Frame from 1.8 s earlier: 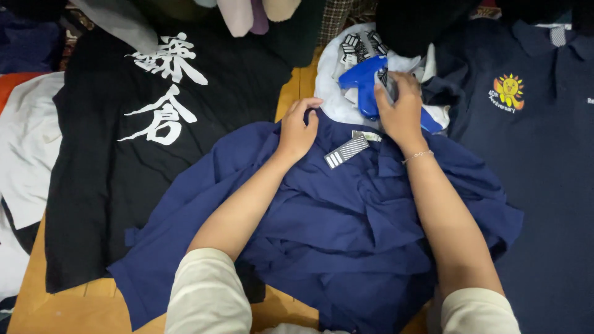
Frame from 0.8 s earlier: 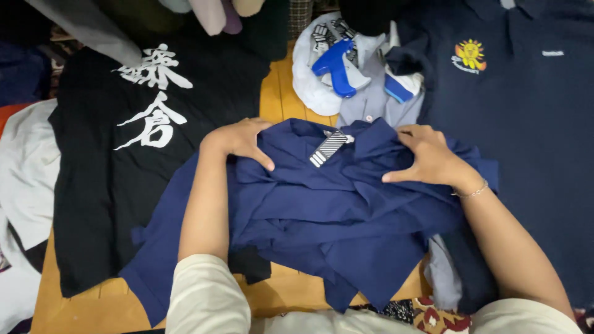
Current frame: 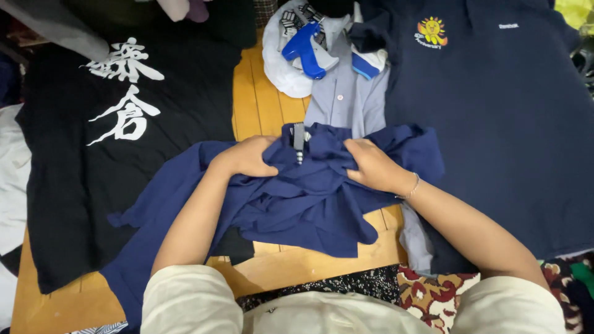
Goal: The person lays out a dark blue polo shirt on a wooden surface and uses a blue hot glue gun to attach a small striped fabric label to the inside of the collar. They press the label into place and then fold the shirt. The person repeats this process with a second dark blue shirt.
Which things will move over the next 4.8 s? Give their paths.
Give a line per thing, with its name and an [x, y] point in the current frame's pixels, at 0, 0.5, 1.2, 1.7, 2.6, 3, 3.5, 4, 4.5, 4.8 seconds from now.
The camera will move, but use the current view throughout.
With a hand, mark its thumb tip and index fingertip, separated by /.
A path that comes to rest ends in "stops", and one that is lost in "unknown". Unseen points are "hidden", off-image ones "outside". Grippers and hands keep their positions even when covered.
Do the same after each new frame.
dark blue long-sleeved shirt: [297, 195] [365, 153] [463, 183] [463, 170] [467, 137] [449, 119] [452, 98] [453, 91] [471, 96] [472, 96]
left hand: [280, 170]/[285, 152] [359, 134]/[352, 119] [469, 116]/[456, 127] [444, 88]/[437, 89] [433, 24]/[432, 19] [426, 12]/outside outside outside [500, 25]/[512, 16] [507, 70]/[524, 48]
right hand: [343, 172]/[341, 149] [458, 97]/[451, 90] outside/[588, 130] [589, 127]/[582, 138] [583, 35]/[579, 34] outside outside outside [578, 79]/[575, 75] [586, 84]/[577, 89]

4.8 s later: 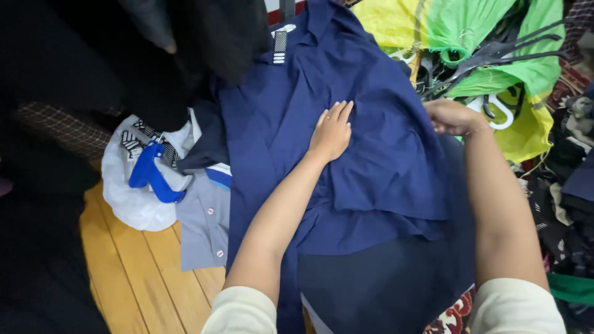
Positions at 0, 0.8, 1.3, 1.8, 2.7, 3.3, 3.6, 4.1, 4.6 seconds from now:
dark blue long-sleeved shirt: [334, 148] [330, 150] [331, 145] [321, 143] [350, 166] [373, 190] [363, 192] [362, 203] [365, 211]
left hand: [348, 124]/[352, 102] [331, 114]/[328, 113] [343, 117]/[343, 115] [327, 160]/[331, 154] [293, 248]/[300, 231] [379, 298]/[376, 294] [372, 300]/[365, 292] [343, 233]/[344, 226] [251, 164]/[246, 148]
right hand: [417, 112]/[414, 116] [397, 130]/[414, 132] [461, 82]/[481, 45] [418, 138]/[409, 151] [496, 165]/[488, 172] [540, 180]/[559, 163] [514, 193]/[520, 183] [505, 192]/[514, 183] outside/[309, 306]

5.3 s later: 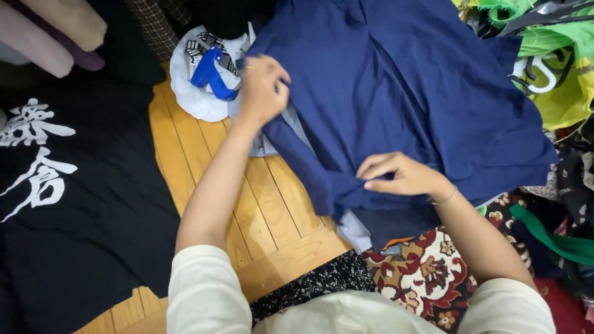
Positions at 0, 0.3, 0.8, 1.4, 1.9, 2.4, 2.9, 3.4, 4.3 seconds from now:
dark blue long-sleeved shirt: [390, 97] [382, 107] [383, 120] [389, 125] [386, 111] [391, 111] [374, 121] [386, 116] [370, 84]
left hand: [278, 84]/[286, 84] [313, 158]/[317, 163] [340, 185]/[340, 209] [362, 182]/[351, 186] [405, 223]/[409, 189] [413, 197]/[438, 181] [419, 161]/[423, 151] [358, 85]/[345, 63] [333, 18]/outside
right hand: [365, 187]/[360, 186] [344, 213]/[335, 177] [336, 222]/[331, 212] [466, 122]/[465, 122] [546, 149]/[578, 155] outside [526, 123]/[531, 109] [401, 74]/[407, 56] outside

